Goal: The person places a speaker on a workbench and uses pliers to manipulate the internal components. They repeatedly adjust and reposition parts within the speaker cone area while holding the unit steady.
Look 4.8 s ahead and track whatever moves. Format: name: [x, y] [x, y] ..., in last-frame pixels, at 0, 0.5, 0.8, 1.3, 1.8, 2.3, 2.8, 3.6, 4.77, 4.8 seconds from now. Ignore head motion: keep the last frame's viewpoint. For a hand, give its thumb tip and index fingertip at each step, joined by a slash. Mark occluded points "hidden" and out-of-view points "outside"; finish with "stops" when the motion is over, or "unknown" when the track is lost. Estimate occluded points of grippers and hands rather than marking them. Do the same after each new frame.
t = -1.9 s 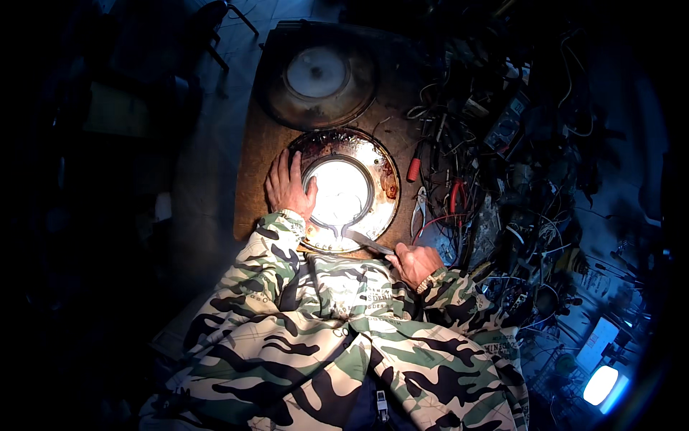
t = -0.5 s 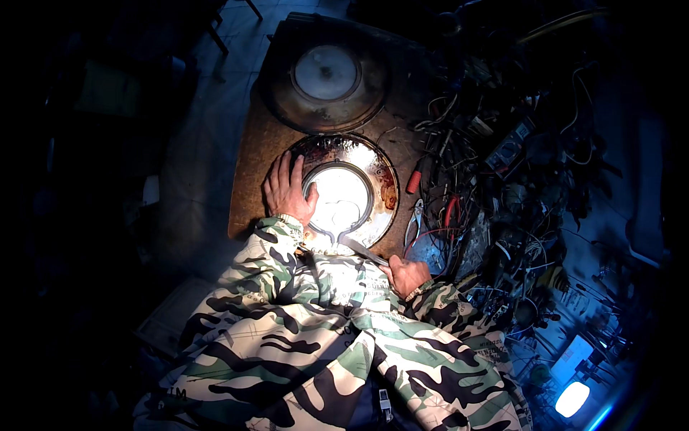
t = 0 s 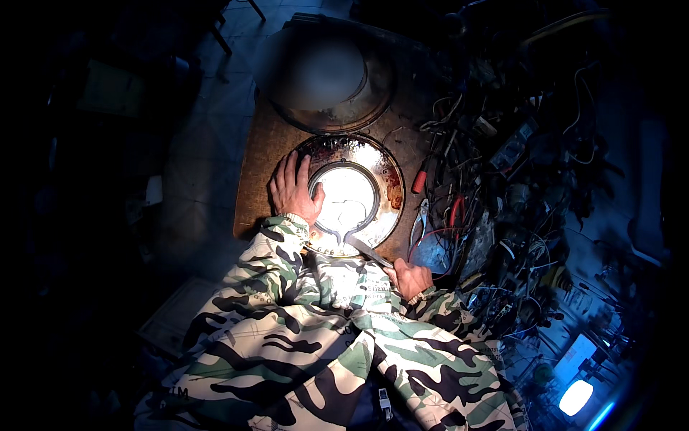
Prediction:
bent flat metal pry bar: [371, 253] [369, 251] [369, 255] [363, 257] [357, 261] [352, 269] [338, 262] [332, 253] [338, 236] [338, 236]
left hand: [318, 186]/[305, 156] [317, 187]/[304, 157] [316, 186]/[305, 155] [314, 184]/[304, 155] [314, 179]/[305, 153] [326, 174]/[321, 150] [330, 176]/[332, 151] [334, 180]/[334, 161] [337, 181]/[351, 170] [337, 182]/[351, 170]
right hand: [384, 270]/[400, 271] [383, 270]/[398, 272] [381, 272]/[397, 274] [371, 278]/[385, 282] [358, 282]/[367, 290] [353, 290]/[359, 298] [334, 282]/[337, 289] [317, 262]/[310, 267] [322, 239]/[313, 241] [322, 240]/[313, 242]

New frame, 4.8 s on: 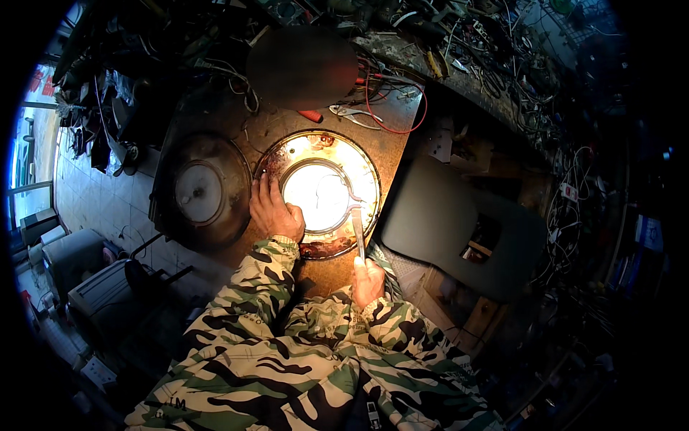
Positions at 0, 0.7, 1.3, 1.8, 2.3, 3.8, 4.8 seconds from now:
left hand: [285, 204]/[272, 177] [278, 207]/[265, 179] [275, 207]/[263, 179] [274, 209]/[261, 182] [272, 209]/[258, 182] stops
right hand: [356, 259]/[355, 272] [348, 263]/[347, 277] [357, 263]/[359, 277] [368, 261]/[368, 272] [367, 261]/[371, 276] [366, 258]/[371, 267] [372, 252]/[382, 262]

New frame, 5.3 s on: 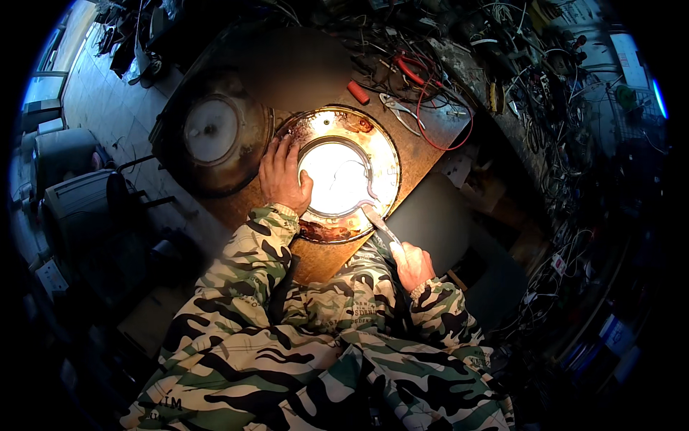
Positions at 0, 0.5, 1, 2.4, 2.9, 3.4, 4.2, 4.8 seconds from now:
bent flat metal pry bar: [382, 226] [384, 231] [411, 173] [360, 121] stops
long screwdriver with dark yellowish handle: hidden hidden hidden hidden [510, 87] [431, 198] [442, 168] [429, 175]
left hand: [301, 171]/[294, 142] [299, 173]/[292, 143] [298, 176]/[291, 144] [292, 179]/[286, 148] [291, 179]/[284, 147] [294, 186]/[266, 170] [302, 198]/[272, 179] [299, 197]/[270, 179]
right hand: [395, 243]/[401, 256] [389, 247]/[391, 253] [415, 197]/[426, 204] [495, 41]/[503, 36] [523, 105]/[516, 97] [469, 201]/[462, 195] [476, 153]/[468, 150] [452, 163]/[444, 160]

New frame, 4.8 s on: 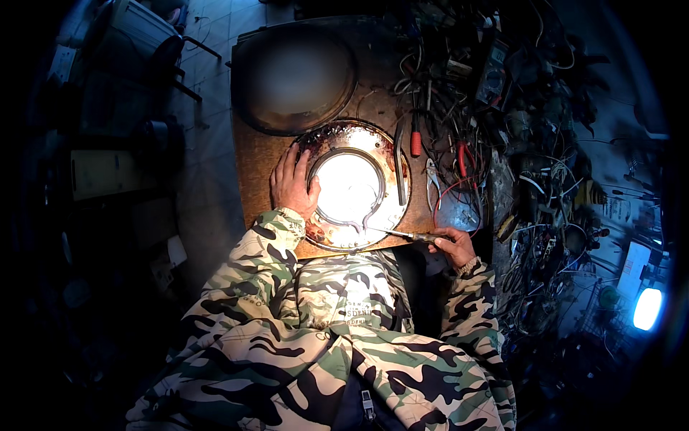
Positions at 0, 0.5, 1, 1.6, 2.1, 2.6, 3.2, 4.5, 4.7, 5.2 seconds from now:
long screwdriver with dark yellowish handle: [412, 236] [405, 247] [400, 246] [401, 246] [399, 248] [401, 248] [407, 247] [415, 235] [414, 226] [403, 219]
right hand: [435, 241]/[431, 234] [418, 256]/[417, 250] [453, 242]/[432, 243] [440, 254]/[432, 243] [444, 242]/[437, 240] [440, 236]/[436, 235] [454, 224]/[467, 219] [437, 246]/[448, 232] [437, 232]/[445, 217] [426, 219]/[433, 203]

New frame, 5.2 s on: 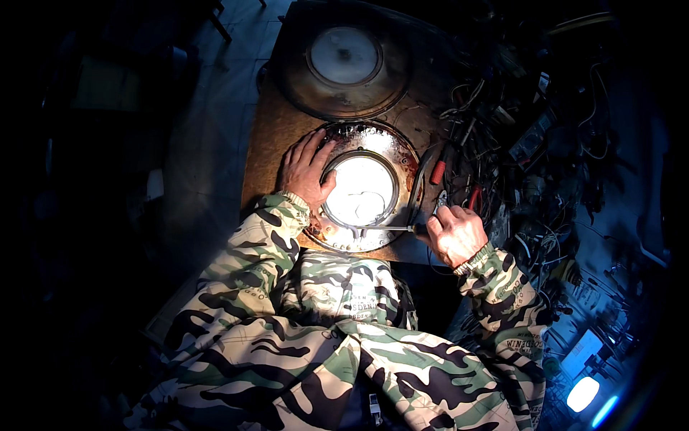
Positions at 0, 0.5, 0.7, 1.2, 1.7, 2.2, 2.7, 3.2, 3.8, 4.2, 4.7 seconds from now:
long screwdriver with dark yellowish handle: [407, 228] [406, 233] [403, 231] [404, 234] [406, 238] [409, 223] [406, 219] [404, 215] [406, 217] [405, 220] [410, 224]
right hand: [426, 236]/[437, 225] [429, 242]/[439, 232] [432, 240]/[436, 232] [433, 243]/[439, 233] [433, 246]/[436, 238] [431, 229]/[441, 211] [422, 224]/[433, 206] [425, 223]/[437, 204] [422, 223]/[436, 206] [422, 226]/[436, 210] [427, 233]/[443, 217]

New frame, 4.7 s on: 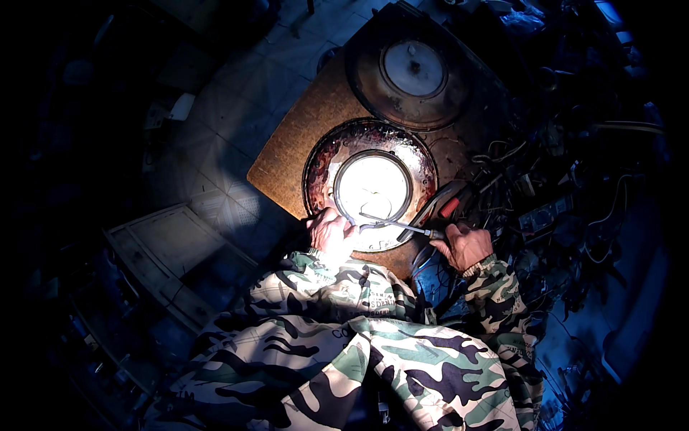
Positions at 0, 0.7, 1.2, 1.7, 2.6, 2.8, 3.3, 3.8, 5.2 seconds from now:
long screwdriver with dark yellowish handle: [418, 230] [403, 224] [395, 214] [399, 222] [386, 241] [386, 242] [393, 233] [396, 228] [390, 248]
left hand: [356, 228]/[343, 227] [356, 231]/[343, 229] [354, 233]/[345, 229] [353, 237]/[346, 231] [351, 244]/[343, 241] stops
right hand: [430, 242]/[448, 234] [420, 236]/[434, 224] [418, 224]/[431, 215] [419, 229]/[437, 215] [415, 276]/[412, 252] [414, 271]/[413, 249] [423, 254]/[420, 246] [415, 237]/[417, 224] [410, 264]/[420, 252]

